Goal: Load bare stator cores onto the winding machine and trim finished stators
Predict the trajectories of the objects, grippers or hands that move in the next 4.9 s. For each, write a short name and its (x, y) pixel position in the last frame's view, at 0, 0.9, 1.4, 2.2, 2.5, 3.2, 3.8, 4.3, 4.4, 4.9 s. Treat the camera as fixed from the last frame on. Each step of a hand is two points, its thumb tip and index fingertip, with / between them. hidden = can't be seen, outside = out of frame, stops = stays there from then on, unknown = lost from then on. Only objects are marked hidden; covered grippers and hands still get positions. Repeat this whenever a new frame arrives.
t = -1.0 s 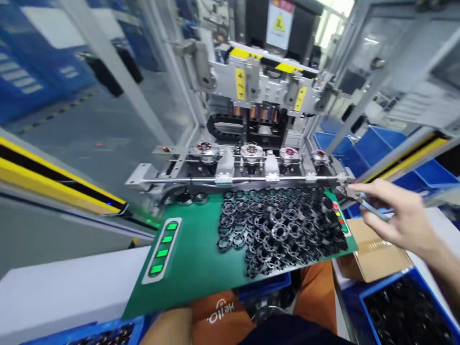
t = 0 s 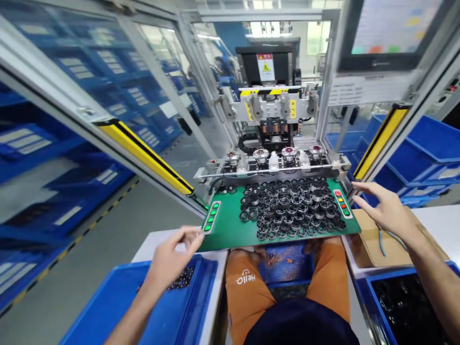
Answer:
copper-wound stator: (231, 156) (231, 156) (226, 146) (221, 219) stops
copper-wound stator: (261, 152) (259, 155) (250, 173) (233, 208) stops
red-wound stator: (289, 150) (289, 150) (289, 150) (289, 150) (289, 150) (288, 152) (288, 151) (255, 164) (235, 196) (219, 228)
red-wound stator: (316, 149) (316, 149) (316, 149) (316, 149) (316, 149) (313, 150) (318, 136) (297, 241) (274, 246) (226, 226)
left hand: (204, 236)/(201, 234) (237, 162)/(232, 159) (230, 151)/(226, 148) (224, 224)/(224, 219) (230, 193)/(230, 187) (293, 152)/(286, 155) (292, 153)/(286, 155) (259, 169)/(253, 176) (240, 200)/(234, 207) (221, 234)/(219, 232)
right hand: (354, 198)/(350, 186) (255, 163)/(259, 160) unknown

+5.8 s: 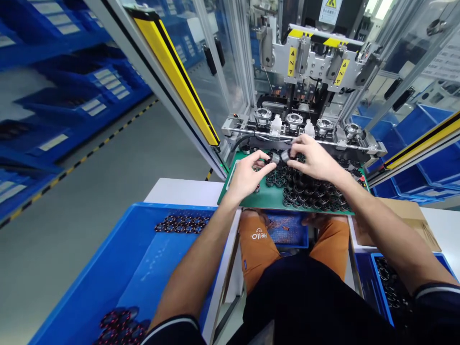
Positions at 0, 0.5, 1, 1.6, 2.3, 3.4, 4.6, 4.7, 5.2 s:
bare stator core: (262, 164) (324, 192) (273, 199) (274, 197) (277, 193) (324, 117) (320, 121) (320, 122) (323, 125)
bare stator core: (287, 155) (350, 189) (385, 207) (375, 207) (382, 205) (371, 126) (351, 125) (352, 125) (350, 128)
left hand: (276, 166)/(271, 164) (328, 205)/(316, 183) (279, 201)/(269, 193) (280, 199)/(269, 192) (282, 197)/(272, 187) (329, 124)/(328, 112) (323, 126)/(322, 118) (323, 127)/(321, 121) (322, 137)/(327, 124)
right hand: (288, 164)/(293, 162) (348, 203)/(350, 179) (378, 207)/(382, 203) (370, 208)/(374, 205) (376, 207)/(383, 201) (368, 131)/(364, 123) (351, 129)/(350, 122) (350, 129)/(349, 121) (351, 141)/(349, 124)

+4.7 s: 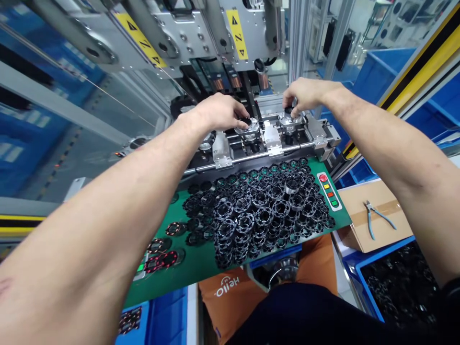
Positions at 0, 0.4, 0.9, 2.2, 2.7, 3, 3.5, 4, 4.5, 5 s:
bare stator core: hidden hidden hidden outside (201, 272) (200, 270) (189, 272) (198, 275) (192, 276) (117, 258)
bare stator core: hidden hidden hidden (283, 308) (353, 218) (347, 215) (352, 218) (355, 216) (355, 217) (345, 185)
left hand: (248, 129)/(247, 118) (251, 145)/(253, 122) (161, 232)/(151, 217) outside (204, 279)/(197, 262) (203, 275)/(195, 259) (191, 281)/(184, 264) (208, 276)/(200, 262) (204, 273)/(196, 259) (126, 268)/(116, 240)
right hand: (290, 117)/(286, 105) (296, 135)/(285, 111) (192, 246)/(198, 220) outside/(270, 302) (348, 224)/(355, 212) (342, 223)/(349, 211) (348, 224)/(353, 217) (344, 222)/(351, 210) (344, 223)/(352, 212) (333, 206)/(347, 180)

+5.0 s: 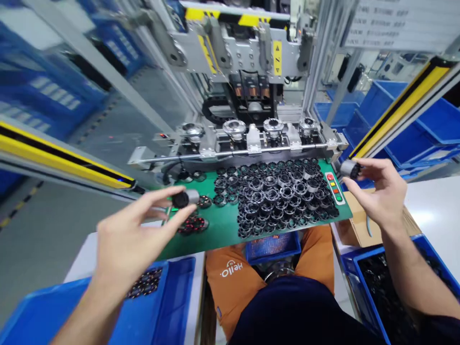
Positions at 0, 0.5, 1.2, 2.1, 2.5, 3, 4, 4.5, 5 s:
red-wound stator: (199, 224) (199, 224) (199, 224) (199, 224) (199, 224) (199, 224) (197, 223) (256, 288) (279, 298)
bare stator core: (185, 198) (175, 118) (189, 122) (190, 133) (192, 131) (190, 130) (187, 129) (187, 129) hidden
bare stator core: (351, 170) (233, 116) (235, 120) (233, 127) (233, 124) (233, 124) (233, 124) (233, 124) hidden
left hand: (193, 205)/(183, 187) (178, 125)/(172, 110) (187, 130)/(189, 118) (192, 138)/(189, 122) (194, 139)/(189, 124) (192, 138)/(181, 117) (205, 232)/(200, 234) (260, 303)/(236, 286) (278, 309)/(271, 291)
right hand: (342, 180)/(353, 162) (232, 122)/(227, 112) (236, 128)/(229, 118) (224, 141)/(225, 119) (257, 123)/(262, 105) (311, 132)/(308, 115) (343, 200)/(341, 196) (350, 210)/(344, 202) (280, 306)/(276, 274)

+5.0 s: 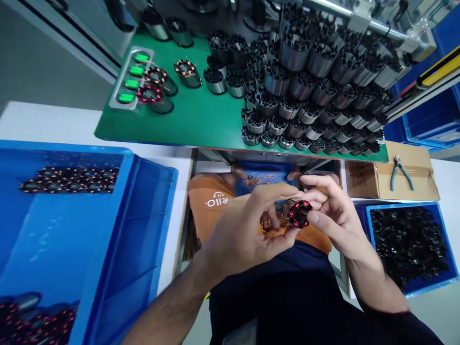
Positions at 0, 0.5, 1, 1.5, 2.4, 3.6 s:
red-wound stator: (298, 213) (304, 196) (299, 204) (296, 216) (290, 214) (284, 214)
left hand: (295, 225)/(298, 192) (283, 219)/(289, 221) (288, 210)/(284, 203) (284, 207)/(288, 204) (295, 230)/(288, 189) (301, 215)/(292, 210)
right hand: (305, 218)/(301, 181) (310, 202)/(309, 180) (302, 211)/(304, 187) (302, 222)/(298, 194) (292, 225)/(289, 192) (296, 213)/(295, 203)

